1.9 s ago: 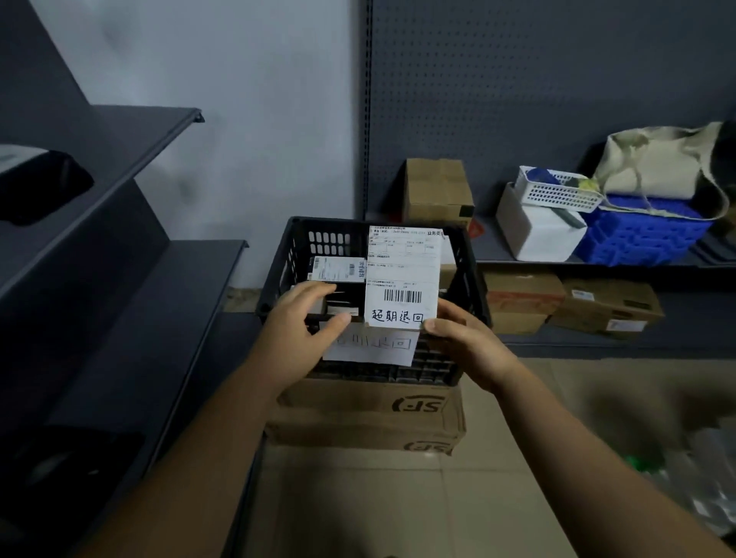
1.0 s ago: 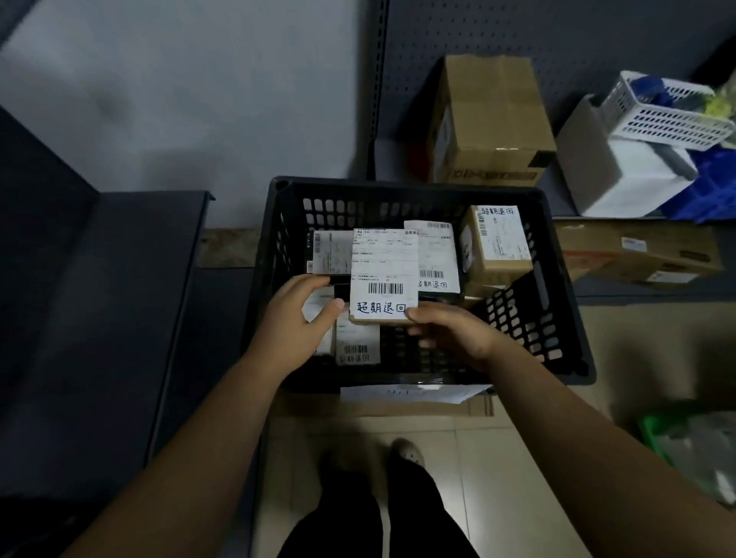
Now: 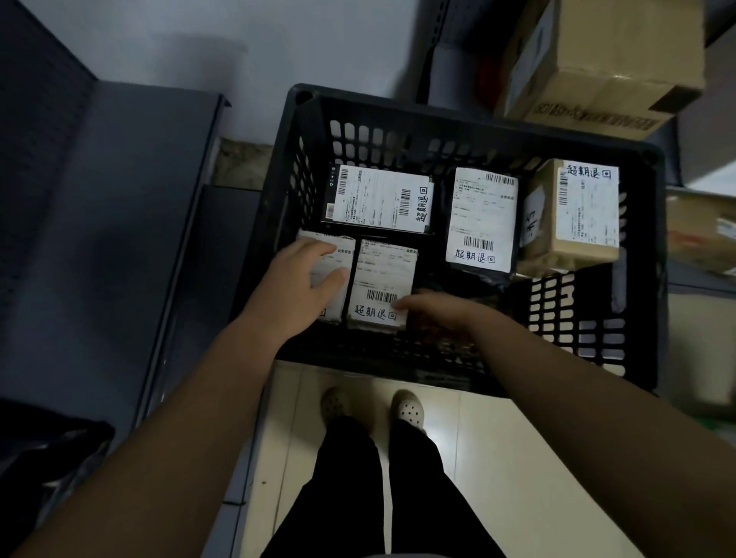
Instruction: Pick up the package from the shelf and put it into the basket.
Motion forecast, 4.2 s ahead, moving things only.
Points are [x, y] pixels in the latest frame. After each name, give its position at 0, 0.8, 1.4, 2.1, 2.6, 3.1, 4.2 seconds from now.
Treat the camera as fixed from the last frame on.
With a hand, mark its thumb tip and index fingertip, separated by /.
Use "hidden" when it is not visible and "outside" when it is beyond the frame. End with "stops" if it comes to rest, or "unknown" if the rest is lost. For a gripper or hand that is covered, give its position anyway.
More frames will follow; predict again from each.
small white-labelled parcel: [382, 285] [377, 348] hidden hidden hidden hidden hidden
left hand: [344, 268]/[337, 243] [375, 269]/[374, 209] unknown
right hand: [390, 308]/[389, 307] [472, 274]/[485, 214] outside unknown

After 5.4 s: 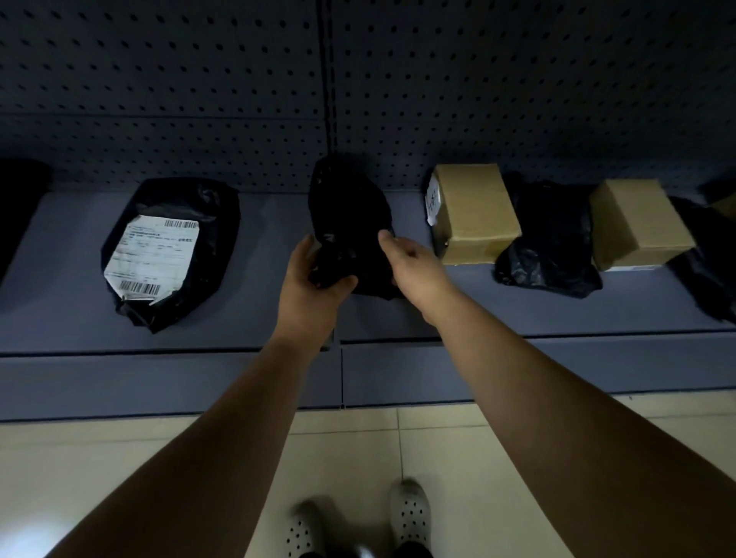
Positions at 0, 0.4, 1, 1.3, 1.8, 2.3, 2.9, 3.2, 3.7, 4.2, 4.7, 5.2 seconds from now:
black plastic mailer with white label: [351, 228] [367, 222] [386, 240] [383, 242] [356, 253] [329, 250] [351, 257] [355, 214] [362, 211] [366, 239] [363, 245] [371, 239]
left hand: [352, 279]/[313, 234] [376, 285]/[359, 231] [362, 294]/[354, 259] [365, 291]/[359, 261] [332, 281]/[332, 254] [310, 278]/[289, 248] [333, 306]/[316, 260] [338, 288]/[312, 225] [340, 300]/[311, 230] [347, 305]/[326, 247] [345, 281]/[324, 245] [445, 251]/[427, 208]
right hand: [379, 228]/[373, 244] [393, 241]/[383, 244] [402, 292]/[415, 251] [401, 300]/[411, 247] [355, 321]/[376, 277] [362, 289]/[366, 273] [367, 310]/[380, 259] [378, 283]/[390, 215] [390, 285]/[400, 210] [388, 297]/[411, 225] [380, 287]/[400, 239] [509, 237]/[518, 207]

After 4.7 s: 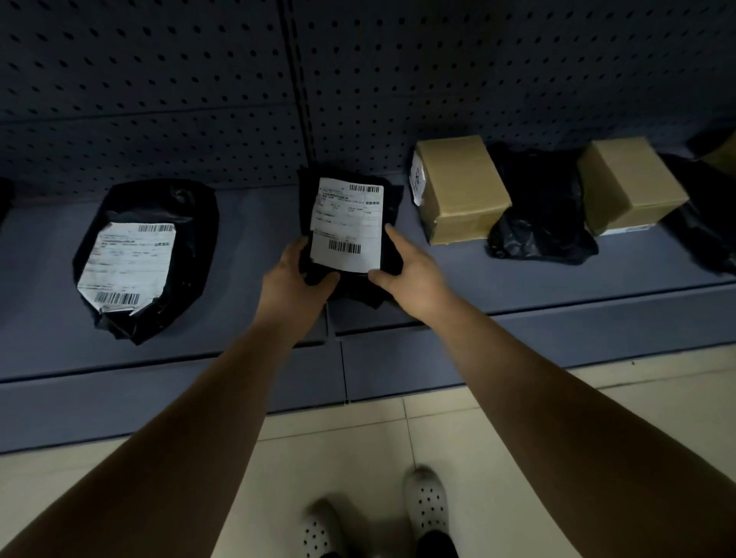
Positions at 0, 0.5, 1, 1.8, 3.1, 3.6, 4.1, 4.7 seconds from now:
small cardboard box with handwritten label: [460, 188] [457, 187] [459, 190] [439, 209] [490, 167] [483, 176] [481, 175] [458, 163]
left hand: [334, 271]/[309, 235] [435, 228]/[412, 185] [459, 223]/[443, 203] [467, 240]/[449, 219] [496, 162]/[455, 82] [475, 180]/[443, 160] [464, 198]/[439, 181] [437, 203]/[447, 202]
right hand: [371, 273]/[387, 222] [500, 208]/[505, 176] [502, 206]/[498, 192] [494, 220]/[479, 199] [520, 217]/[534, 183] [550, 186]/[565, 158] [545, 142]/[565, 126] [511, 186]/[509, 143]

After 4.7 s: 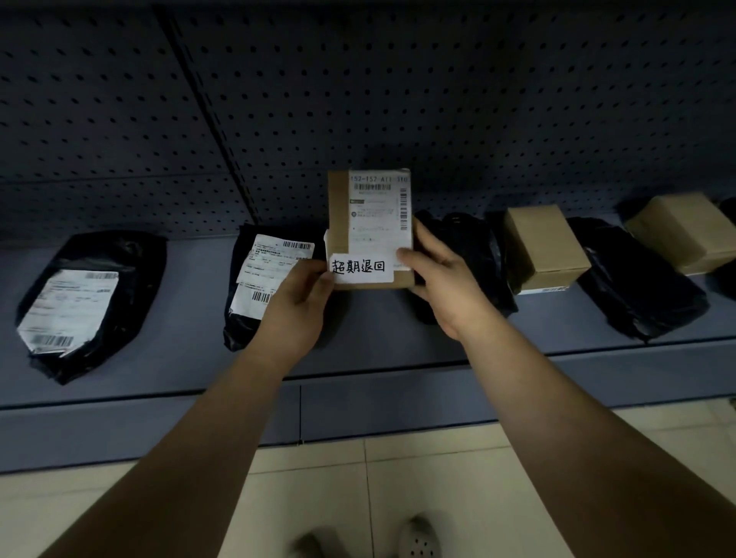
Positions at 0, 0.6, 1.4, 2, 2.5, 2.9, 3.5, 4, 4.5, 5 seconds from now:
small cardboard box with handwritten label: [369, 229] [364, 216] [376, 260] outside hidden hidden hidden hidden hidden hidden
left hand: [327, 270]/[338, 269] [314, 263]/[325, 249] [321, 351]/[303, 304] outside/[463, 414] unknown
right hand: [397, 257]/[401, 217] [397, 274]/[399, 231] [409, 344]/[400, 306] outside unknown

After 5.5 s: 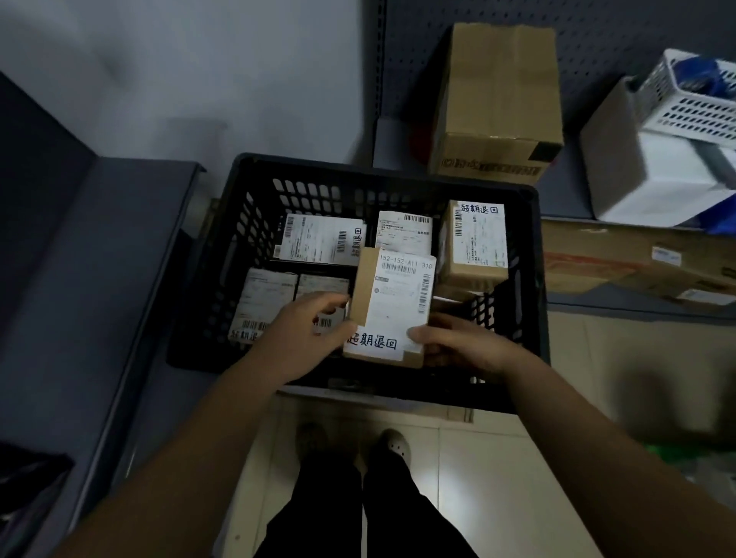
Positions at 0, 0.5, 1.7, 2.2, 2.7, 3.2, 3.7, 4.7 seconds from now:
small cardboard box with handwritten label: [391, 306] [387, 325] [456, 334] [466, 337] [447, 343] [443, 345] [449, 345] hidden
left hand: [353, 324]/[351, 296] [340, 312]/[337, 294] [427, 334]/[423, 319] [447, 337]/[442, 332] [431, 354]/[425, 342] [422, 359]/[421, 343] [417, 330]/[410, 314] unknown
right hand: [406, 336]/[403, 322] [408, 348]/[402, 347] [459, 329]/[458, 333] [479, 340]/[498, 336] [465, 341]/[468, 345] [457, 343]/[457, 350] [447, 322]/[450, 303] unknown

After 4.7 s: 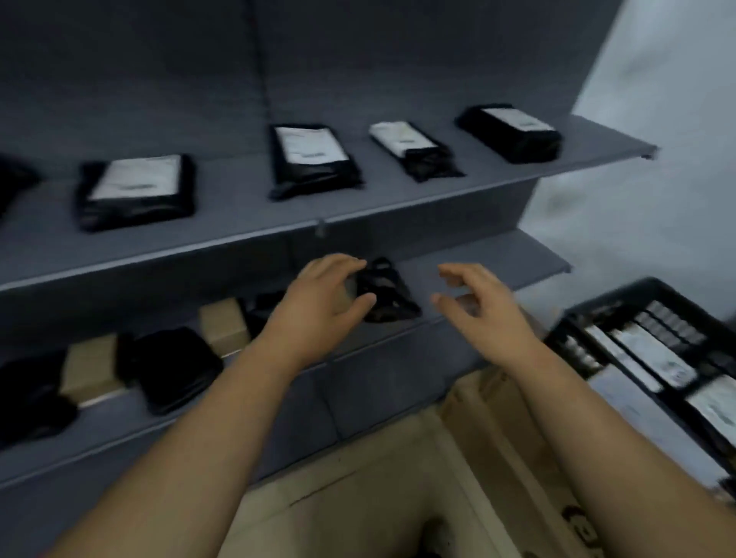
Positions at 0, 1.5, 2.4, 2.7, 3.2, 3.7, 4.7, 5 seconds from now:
left hand: [373, 295]/[363, 265] outside outside outside outside outside outside outside
right hand: [433, 293]/[435, 269] outside outside/[24, 410] outside/[9, 423] outside [20, 419]/[39, 412] outside outside

